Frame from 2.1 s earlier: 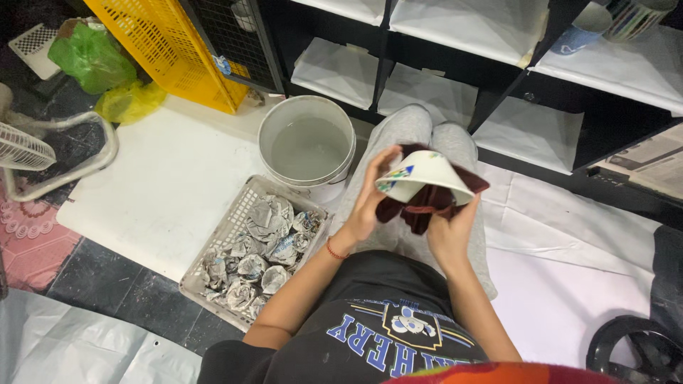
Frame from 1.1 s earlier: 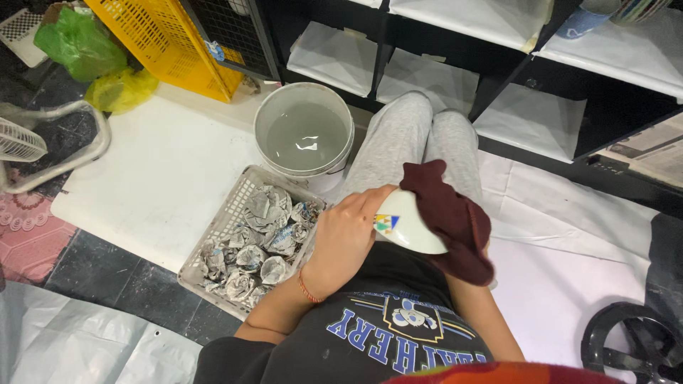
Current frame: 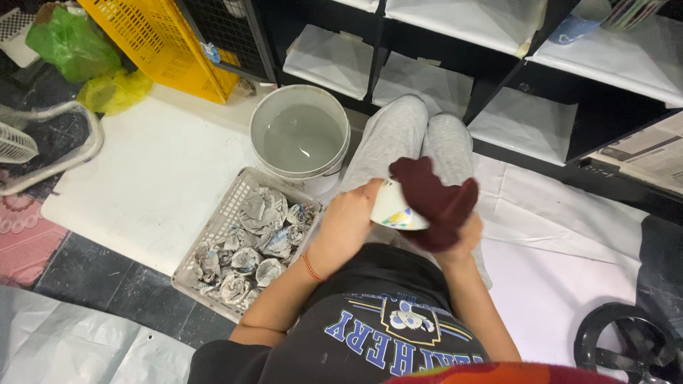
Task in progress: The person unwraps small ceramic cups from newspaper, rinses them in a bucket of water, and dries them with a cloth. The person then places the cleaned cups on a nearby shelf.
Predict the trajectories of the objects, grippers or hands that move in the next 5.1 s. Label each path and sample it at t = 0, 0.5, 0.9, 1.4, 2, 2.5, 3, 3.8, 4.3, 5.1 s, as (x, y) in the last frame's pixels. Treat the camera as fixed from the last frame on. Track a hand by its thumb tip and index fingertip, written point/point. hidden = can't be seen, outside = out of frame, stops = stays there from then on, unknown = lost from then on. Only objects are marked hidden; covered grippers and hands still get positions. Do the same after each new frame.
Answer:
small white bowl with colorful triangle pattern: (397, 207) (389, 212) (393, 195) (387, 203) (397, 171) (405, 167) (406, 184) (400, 185) (408, 184) (485, 6)
maroon cloth: (438, 201) (431, 214) (434, 185) (424, 194) (441, 183) (425, 178) (432, 204) (416, 181) (422, 170) (477, 62)
left hand: (378, 211)/(382, 183) (376, 213)/(392, 191) (377, 197)/(388, 163) (380, 204)/(395, 166) (387, 183)/(397, 167) (380, 167)/(402, 153) (380, 165)/(405, 160) (408, 207)/(402, 162) (416, 191)/(408, 166) (467, 17)/(466, 17)
right hand: (399, 222)/(427, 187) (395, 224)/(414, 191) (424, 195)/(432, 170) (403, 208)/(418, 196) (430, 205)/(434, 187) (400, 203)/(398, 184) (425, 205)/(421, 194) (435, 199)/(434, 183) (436, 186)/(439, 159) (503, 36)/(500, 32)

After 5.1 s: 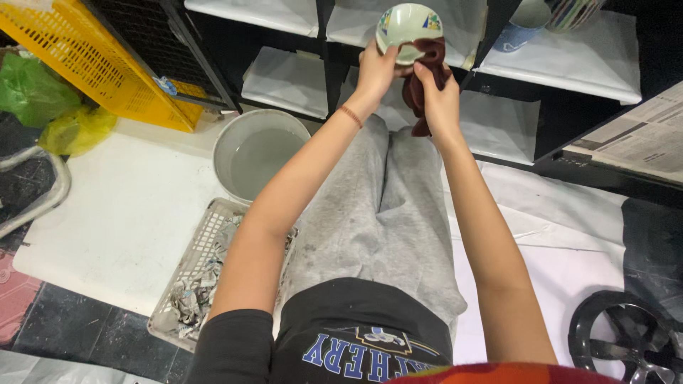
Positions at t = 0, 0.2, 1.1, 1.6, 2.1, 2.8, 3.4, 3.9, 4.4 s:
small white bowl with colorful triangle pattern: (410, 32) (415, 18) (413, 9) (413, 9) (413, 9) hidden hidden hidden hidden
maroon cloth: (425, 77) (423, 65) (385, 157) (331, 129) (316, 37) (353, 55) stops
left hand: (394, 44)/(396, 43) (405, 31)/(396, 22) (363, 132)/(364, 125) (300, 133)/(286, 114) (275, 15)/outside (226, 181)/(230, 186) (278, 251)/(257, 254) (268, 238)/(254, 235) (258, 230)/(249, 231)
right hand: (421, 66)/(422, 60) (423, 54)/(420, 50) (398, 135)/(405, 132) (314, 132)/(317, 93) (274, 109)/(273, 89) (231, 161)/(228, 158) (231, 217)/(228, 212) (222, 209)/(220, 206) (225, 209)/(223, 206)

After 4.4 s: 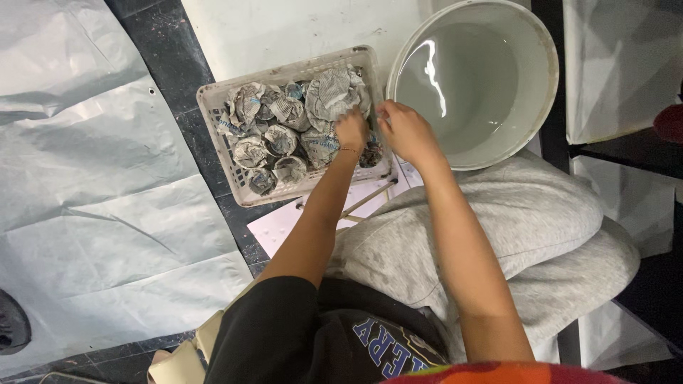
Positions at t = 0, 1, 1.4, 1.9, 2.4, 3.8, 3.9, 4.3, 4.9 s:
white bowl with dark rim and line motif: hidden hidden hidden hidden (314, 166) (203, 120) (204, 120) (269, 173) (312, 168)
large crumpled newspaper wrapper: (336, 97) (331, 129) (327, 156) (311, 138) (283, 131) (322, 160) (322, 161) (332, 156) (343, 108)
left hand: (360, 118)/(353, 107) (331, 196)/(339, 166) (288, 184)/(289, 176) (221, 131)/(223, 124) (224, 167)/(218, 156) (173, 127)/(168, 109) (173, 126)/(169, 108) (247, 155)/(257, 142) (275, 159)/(284, 149)
right hand: (380, 120)/(381, 111) (368, 147)/(380, 124) (368, 178)/(382, 156) (365, 188)/(371, 171) (357, 189)/(364, 172) (372, 183)/(384, 172) (372, 181)/(387, 168) (345, 179)/(359, 156) (423, 196)/(425, 192)

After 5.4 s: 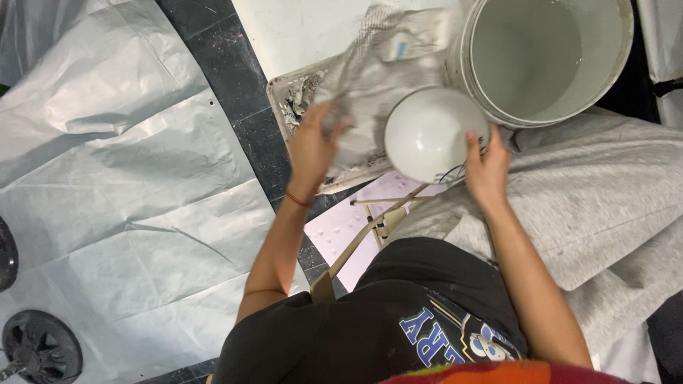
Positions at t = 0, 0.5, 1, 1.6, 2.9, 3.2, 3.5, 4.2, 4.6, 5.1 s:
white bowl with dark rim and line motif: (435, 135) (427, 140) (431, 134) (428, 141) (423, 144) (422, 146) (425, 141) (508, 83) (531, 48) (527, 54)
large crumpled newspaper wrapper: (379, 75) (302, 83) (307, 74) (295, 106) (306, 102) (306, 100) (309, 101) (329, 103) stops
left hand: (347, 126)/(338, 111) (292, 110)/(292, 114) (307, 116)/(316, 92) (324, 134)/(305, 118) (304, 126)/(312, 100) (298, 113)/(314, 88) (302, 117)/(317, 88) (468, 89)/(464, 68) (508, 60)/(501, 66) (497, 48)/(478, 65)
right hand: (469, 134)/(479, 119) (462, 135)/(473, 118) (465, 132)/(474, 117) (461, 137)/(469, 124) (454, 144)/(459, 129) (454, 143)/(458, 129) (456, 142)/(463, 128) (548, 88)/(581, 61) (555, 67)/(563, 52) (511, 68)/(514, 58)

